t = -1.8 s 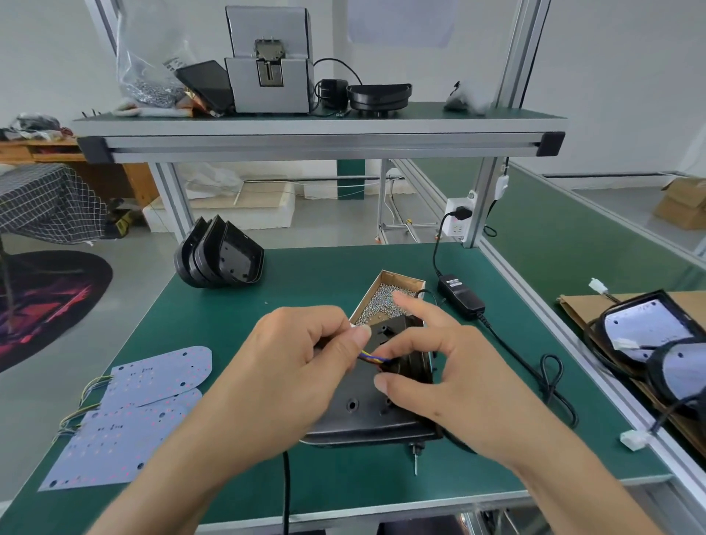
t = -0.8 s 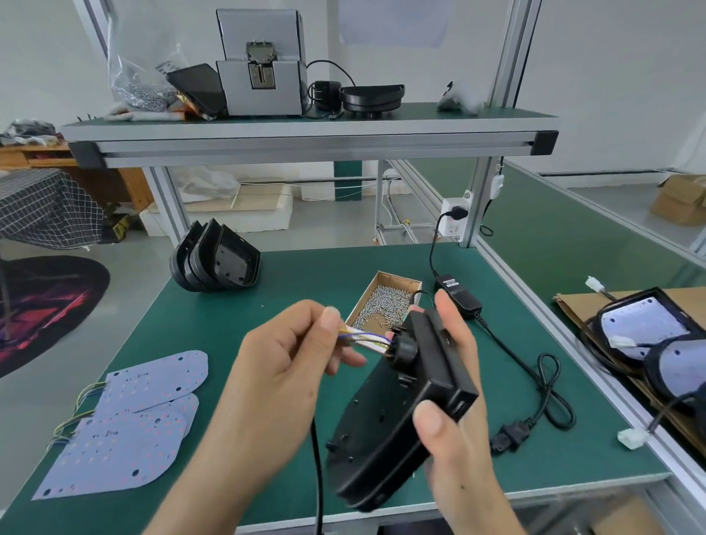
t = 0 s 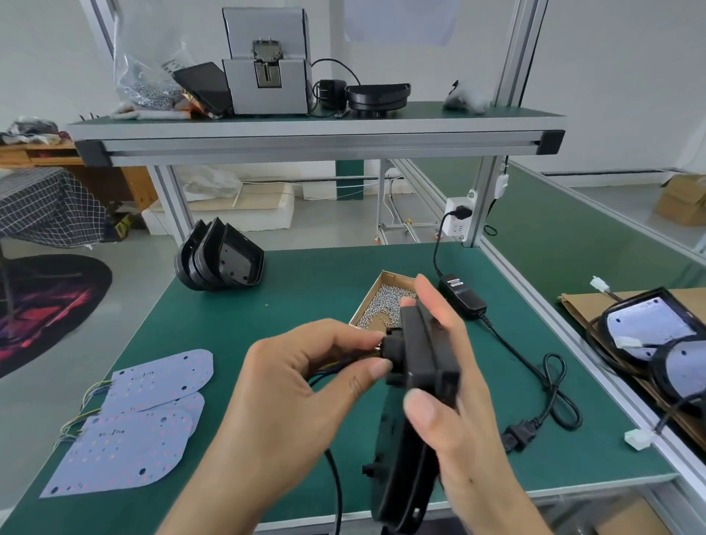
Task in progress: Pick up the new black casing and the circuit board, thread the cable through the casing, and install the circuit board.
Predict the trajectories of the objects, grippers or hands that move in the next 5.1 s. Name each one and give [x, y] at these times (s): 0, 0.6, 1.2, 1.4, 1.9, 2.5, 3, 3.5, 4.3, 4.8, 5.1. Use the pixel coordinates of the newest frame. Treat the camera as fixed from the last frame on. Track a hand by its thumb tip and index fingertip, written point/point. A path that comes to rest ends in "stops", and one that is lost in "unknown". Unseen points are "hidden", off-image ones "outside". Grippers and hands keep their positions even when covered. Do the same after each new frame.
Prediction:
black casing with white circuit board: [410, 414] [356, 399] [355, 421] [359, 422] [379, 423] [386, 426] [396, 429] [395, 410] [391, 410] [354, 410] [338, 395]
left hand: [381, 364]/[383, 338] [325, 378]/[347, 394] [325, 360]/[335, 358] [326, 362]/[339, 362] [341, 375]/[365, 370] [342, 370]/[360, 365] [350, 369]/[361, 361] [360, 354]/[367, 345] [341, 337]/[343, 345] [285, 339]/[324, 323] [335, 405]/[325, 382]
right hand: [378, 396]/[414, 285] [358, 330]/[403, 266] [366, 343]/[370, 352] [374, 339]/[376, 347] [387, 340]/[379, 349] [387, 361]/[370, 370] [382, 371]/[358, 376] [386, 347]/[357, 364] [388, 355]/[358, 378] [361, 342]/[364, 340] [343, 347]/[348, 335]

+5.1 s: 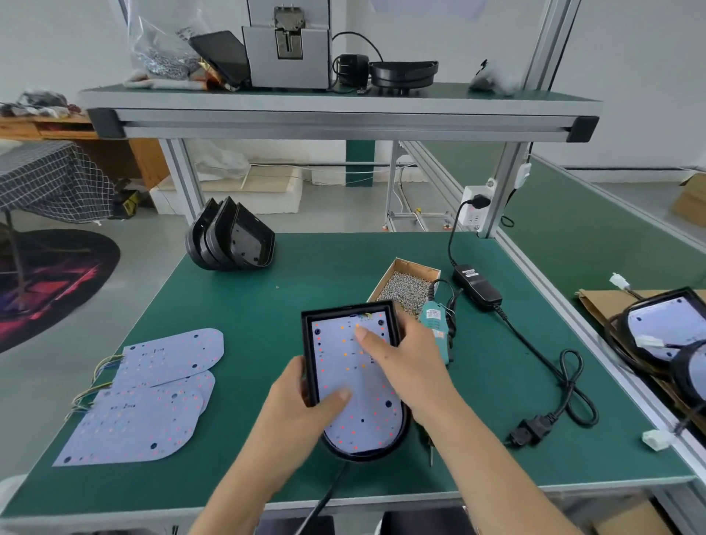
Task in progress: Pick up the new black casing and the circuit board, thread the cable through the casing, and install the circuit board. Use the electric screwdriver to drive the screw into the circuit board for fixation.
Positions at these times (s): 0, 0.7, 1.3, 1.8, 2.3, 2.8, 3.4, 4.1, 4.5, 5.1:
black casing with white circuit board: [355, 381] [351, 372] [378, 368] stops
teal electric screwdriver: [435, 342] [434, 346] [511, 351] [504, 352] [506, 354] [508, 355] [527, 350] [531, 368] [527, 378] [511, 382]
small silver screw: hidden hidden hidden hidden hidden hidden [395, 373] [399, 409] [404, 420] [406, 433]
left hand: [349, 391]/[338, 366] [338, 379]/[328, 362] [358, 368]/[343, 370] [364, 310]/[354, 305] [395, 311]/[404, 308] [404, 304]/[403, 308] [400, 372]/[398, 372] [395, 418]/[399, 423] [398, 423]/[406, 432] [399, 434]/[408, 442]
right hand: [359, 333]/[364, 320] [415, 340]/[431, 340] [497, 337]/[482, 330] [489, 342]/[471, 336] [491, 340]/[466, 340] [487, 342]/[462, 342] [556, 335]/[493, 318] [532, 322]/[515, 321] [526, 328]/[511, 328] [513, 335]/[504, 348]

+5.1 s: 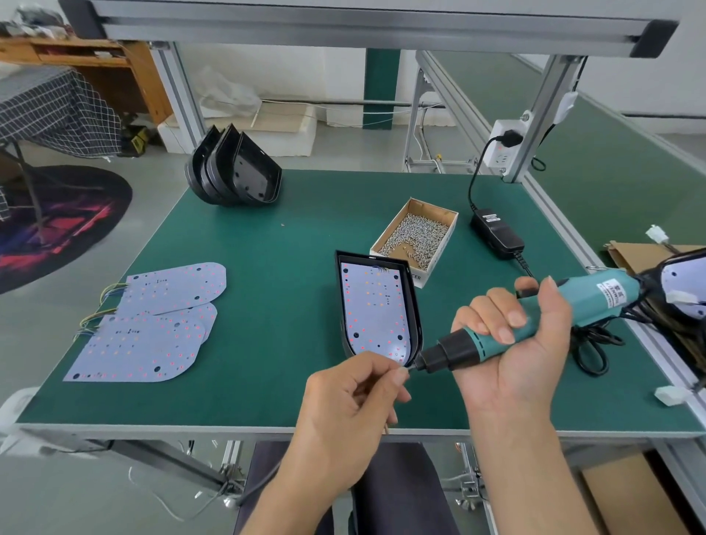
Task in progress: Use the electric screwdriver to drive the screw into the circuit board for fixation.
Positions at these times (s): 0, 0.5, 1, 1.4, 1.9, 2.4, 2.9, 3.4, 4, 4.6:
teal electric screwdriver: [532, 319] [528, 291] [535, 295] [535, 298] [537, 302] [543, 303] [541, 303] [541, 304] [527, 308] [521, 298]
small silver screw: [406, 372] [375, 401] [376, 388] [376, 377] [386, 335] [396, 338] [398, 340] [399, 345] [409, 348] [391, 344]
left hand: [398, 371]/[407, 380] [355, 339]/[331, 325] [378, 406]/[377, 411] [367, 378]/[370, 389] [376, 335]/[383, 342] [390, 329]/[398, 350] [389, 330]/[399, 355] [389, 332]/[397, 361] [403, 345]/[402, 350] [344, 336]/[324, 324]
right hand: [534, 277]/[523, 289] [504, 263]/[497, 276] [511, 266]/[504, 279] [515, 269]/[507, 280] [538, 264]/[527, 278] [546, 264]/[533, 277] [544, 264]/[529, 277] [538, 267]/[526, 281] [534, 271]/[518, 282] [506, 270]/[497, 282]

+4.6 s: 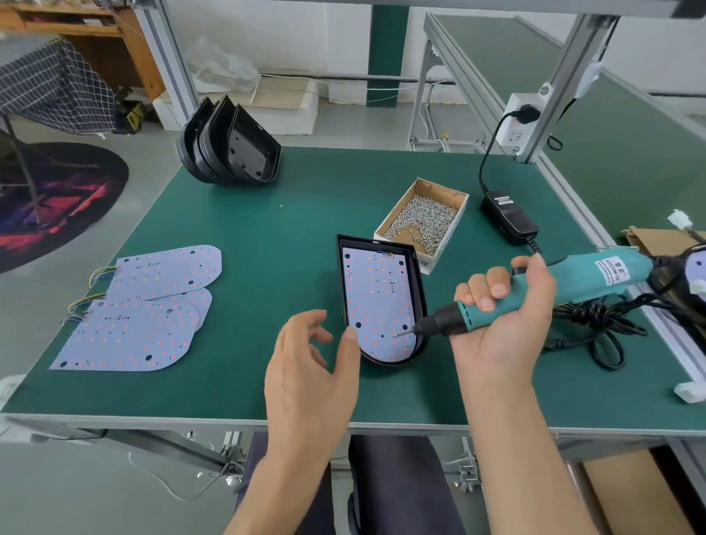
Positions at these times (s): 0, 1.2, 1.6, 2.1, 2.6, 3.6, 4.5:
teal electric screwdriver: [541, 289] [520, 275] [518, 271] [516, 274] [511, 274] [502, 267] [570, 264]
small silver screw: [396, 335] [387, 337] stops
left hand: [346, 327]/[325, 313] [369, 338]/[346, 326] [368, 341]/[346, 330] [368, 340]/[346, 331] [367, 339]/[346, 332] [366, 338]/[344, 327] [363, 318]/[330, 311]
right hand: [525, 258]/[515, 270] [480, 251]/[476, 264] [459, 250]/[458, 261] [456, 254]/[455, 267] [449, 257]/[451, 267] [441, 250]/[445, 260] [539, 236]/[516, 238]

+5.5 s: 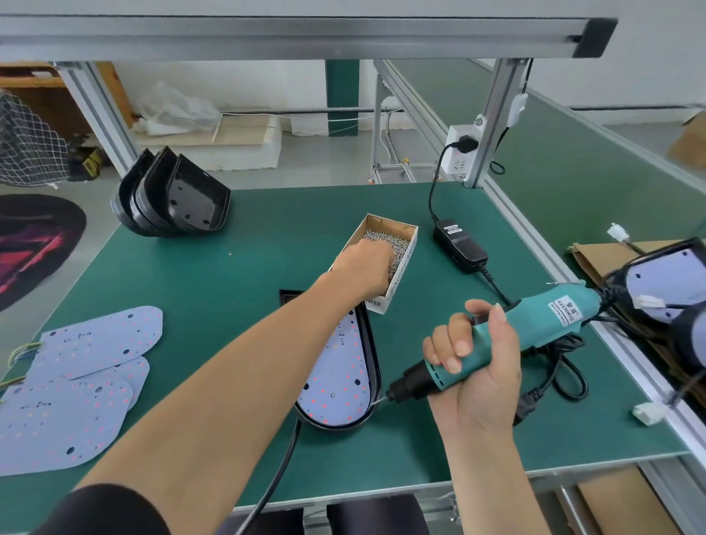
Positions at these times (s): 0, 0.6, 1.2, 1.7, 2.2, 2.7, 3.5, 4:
teal electric screwdriver: [502, 340] [516, 340] [506, 340] [484, 344] [486, 343] [486, 339] [418, 254] [409, 249]
small silver screw: hidden hidden [355, 374] [335, 382] [341, 382] [346, 377] [297, 316] [293, 317]
left hand: [376, 269]/[379, 273] [364, 310]/[362, 327] [342, 374]/[352, 385] [329, 381]/[337, 384] [331, 379]/[340, 391] [336, 379]/[345, 388] [307, 330]/[289, 344] [303, 327]/[283, 346]
right hand: [487, 308]/[466, 310] [520, 297]/[499, 303] [526, 292]/[502, 298] [506, 297]/[482, 302] [505, 301]/[478, 304] [500, 299]/[474, 302] [393, 230]/[380, 239] [377, 227]/[366, 236]

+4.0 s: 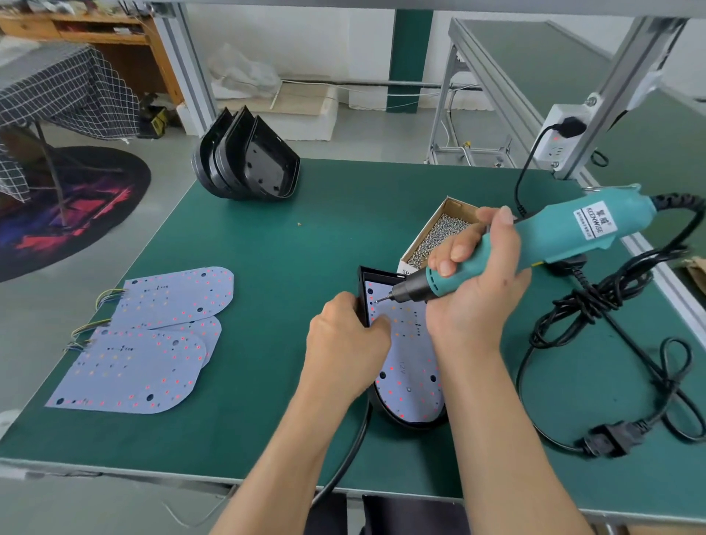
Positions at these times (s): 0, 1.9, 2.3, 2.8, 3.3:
black casing with white circuit board: [404, 347] [407, 354] [404, 354] [411, 365] [411, 365]
teal electric screwdriver: [527, 243] [539, 235] [526, 235] [588, 273] [645, 308]
left hand: [379, 311]/[358, 329] [378, 310]/[362, 330] [374, 315]/[355, 334] [368, 248]/[359, 254] [442, 260]/[453, 259]
right hand: [491, 213]/[474, 222] [471, 209]/[467, 227] [466, 210]/[454, 216] unknown

